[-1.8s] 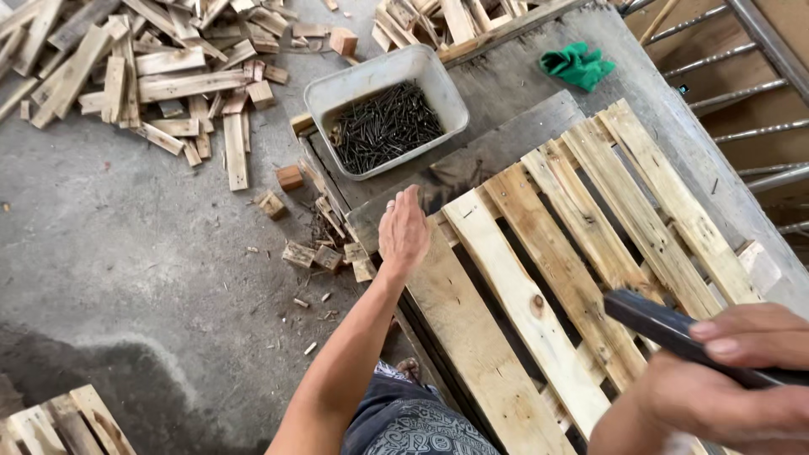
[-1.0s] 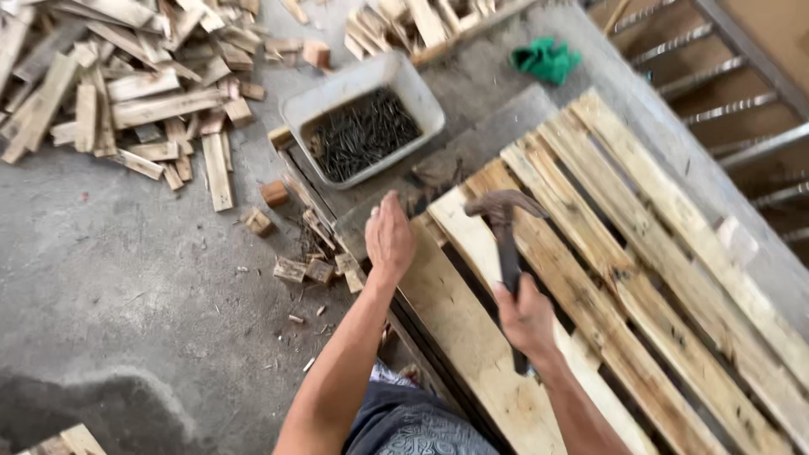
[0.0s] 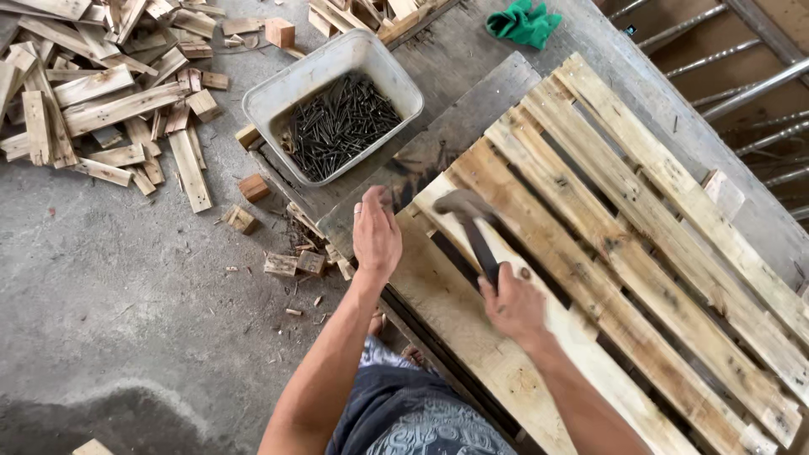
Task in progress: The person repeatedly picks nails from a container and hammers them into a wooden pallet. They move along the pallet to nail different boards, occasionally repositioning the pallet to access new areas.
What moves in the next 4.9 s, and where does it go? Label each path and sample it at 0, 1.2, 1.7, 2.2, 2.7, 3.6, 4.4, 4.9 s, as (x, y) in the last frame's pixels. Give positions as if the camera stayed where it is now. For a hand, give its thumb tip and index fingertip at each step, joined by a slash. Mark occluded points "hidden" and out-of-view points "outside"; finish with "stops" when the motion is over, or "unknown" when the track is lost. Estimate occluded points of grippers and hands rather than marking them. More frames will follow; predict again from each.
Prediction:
claw hammer with black handle: (479, 245) outside outside outside outside outside outside outside
left hand: (384, 205)/(380, 192) (570, 398)/(564, 390) outside outside outside (678, 434)/(687, 417) (680, 431)/(679, 424) (678, 440)/(682, 437)
right hand: (489, 280)/(505, 277) outside outside outside outside outside outside outside

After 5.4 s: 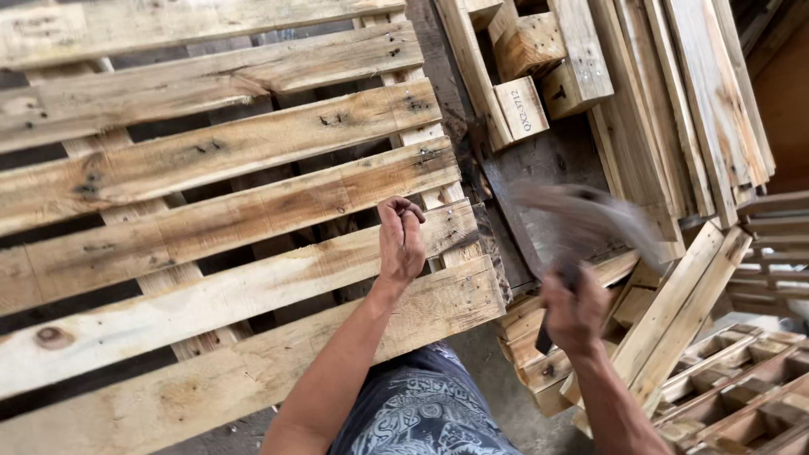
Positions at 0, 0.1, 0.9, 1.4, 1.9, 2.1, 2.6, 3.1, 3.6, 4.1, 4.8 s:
claw hammer with black handle: (569, 255) (689, 311) (512, 235) (493, 240) (487, 237) (485, 240) (491, 235) (495, 224) (503, 209) (492, 169) (513, 151)
dark metal nail: hidden hidden hidden hidden hidden hidden hidden (388, 150) (415, 154) (411, 159) (421, 156)
left hand: (407, 210)/(408, 206) (404, 209)/(406, 203) (385, 206)/(384, 195) (378, 207)/(371, 191) (374, 224)/(375, 195) (352, 246)/(359, 226) (344, 219)/(349, 208) (400, 152)/(402, 147) (416, 159)/(418, 152) (422, 153)/(424, 149) (361, 136)/(330, 103)
right hand: (556, 271)/(550, 282) (616, 302)/(598, 291) (509, 260)/(523, 261) (495, 261)/(510, 255) (482, 258)/(494, 257) (480, 259)/(490, 260) (487, 254)/(493, 255) (490, 245)/(498, 248) (504, 232)/(507, 236) (490, 194)/(505, 192) (508, 183)/(517, 183)

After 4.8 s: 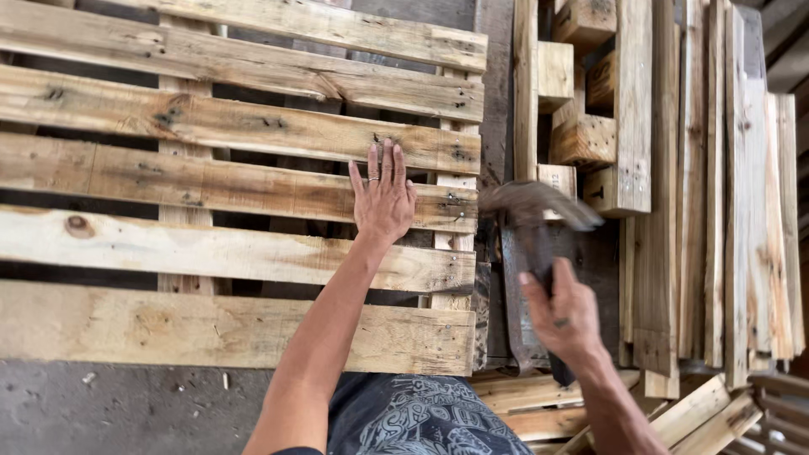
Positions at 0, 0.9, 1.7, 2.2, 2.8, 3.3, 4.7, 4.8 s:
claw hammer with black handle: (540, 249) (692, 360) (554, 310) (518, 304) (531, 229) (535, 204) (535, 224) (528, 226)
left hand: (409, 181)/(395, 144) (412, 185)/(403, 153) (433, 244)/(410, 192) (443, 248)/(444, 204) (395, 182)/(397, 163) (402, 181)/(405, 159) (439, 227)/(441, 207) (455, 227)/(452, 216)
right hand: (524, 276)/(533, 279) outside/(754, 384) (529, 321)/(535, 319) (508, 326)/(512, 330) (516, 239)/(521, 231) (499, 228)/(505, 218) (553, 240)/(532, 216) (550, 245)/(530, 219)

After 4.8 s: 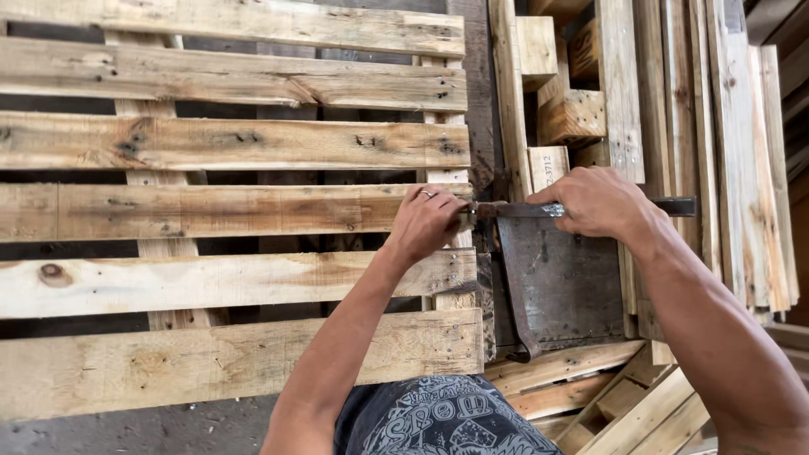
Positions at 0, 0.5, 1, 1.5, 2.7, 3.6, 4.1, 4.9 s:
claw hammer with black handle: (537, 210) (525, 240) (522, 268) (512, 283) (500, 286) (532, 287) (522, 287) (556, 275)
dark metal nail: hidden hidden (422, 206) (435, 219) (430, 221) (441, 214) stops
left hand: (462, 219)/(458, 207) (442, 215)/(445, 224) (427, 214)/(429, 210) (435, 222)/(434, 219) (428, 226)/(438, 220) (434, 232)/(406, 175) (433, 238)/(402, 184) (434, 233)/(405, 182)
right hand: (561, 226)/(537, 202) (550, 258)/(534, 216) (519, 286)/(527, 266) (503, 305)/(515, 283) (492, 306)/(499, 280) (511, 296)/(518, 285) (498, 286)/(509, 275) (527, 291)/(537, 275)

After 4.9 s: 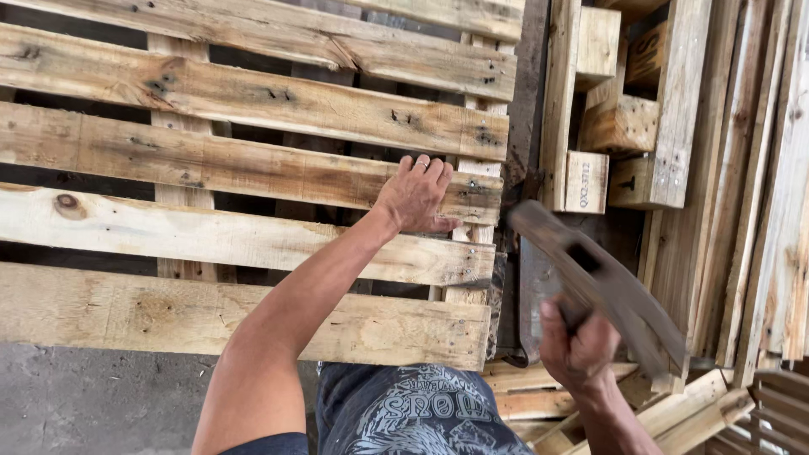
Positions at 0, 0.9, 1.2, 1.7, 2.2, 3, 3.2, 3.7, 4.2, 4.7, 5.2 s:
claw hammer with black handle: (582, 293) (617, 302) (544, 254) (527, 262) (546, 253) (527, 261) (575, 259) (623, 264) (626, 246) (621, 246) (597, 241)
left hand: (459, 226)/(438, 169) (461, 225)/(439, 169) (461, 225)/(441, 165) (462, 226)/(439, 167) (462, 225)/(442, 162) (459, 228)/(440, 164) (460, 223)/(440, 161) (458, 222)/(441, 158) (454, 221)/(441, 155) (450, 222)/(443, 152) (449, 219)/(441, 148)
right hand: (548, 304)/(561, 290) (566, 302)/(573, 296) (531, 275)/(543, 264) (517, 285)/(530, 281) (529, 278)/(541, 272) (532, 274)/(546, 285) (552, 279)/(559, 275) (576, 276)/(578, 277) (582, 263)/(583, 260) (561, 255)/(565, 254) (546, 242)/(556, 246)

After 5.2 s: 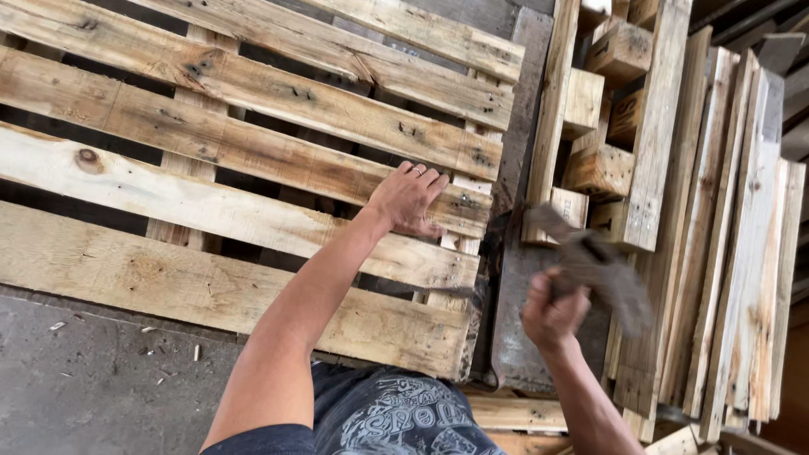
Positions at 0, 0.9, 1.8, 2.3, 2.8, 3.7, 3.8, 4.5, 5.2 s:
claw hammer with black handle: (575, 272) (481, 330) (466, 349) (451, 346) (445, 336) (493, 296) (517, 279) (614, 215) (589, 209)
dark metal nail: hidden hidden hidden hidden hidden (449, 159) (449, 160) (457, 165) (466, 167)
left hand: (442, 240)/(442, 175) (206, 153)/(206, 140) unknown
right hand: (529, 268)/(538, 273) (458, 347)/(480, 349) (442, 358)/(459, 371) (428, 345)/(442, 364) (425, 341)/(438, 356) (481, 310)/(477, 315) (501, 289)/(498, 292) (562, 225)/(579, 218) (547, 202)/(548, 212)

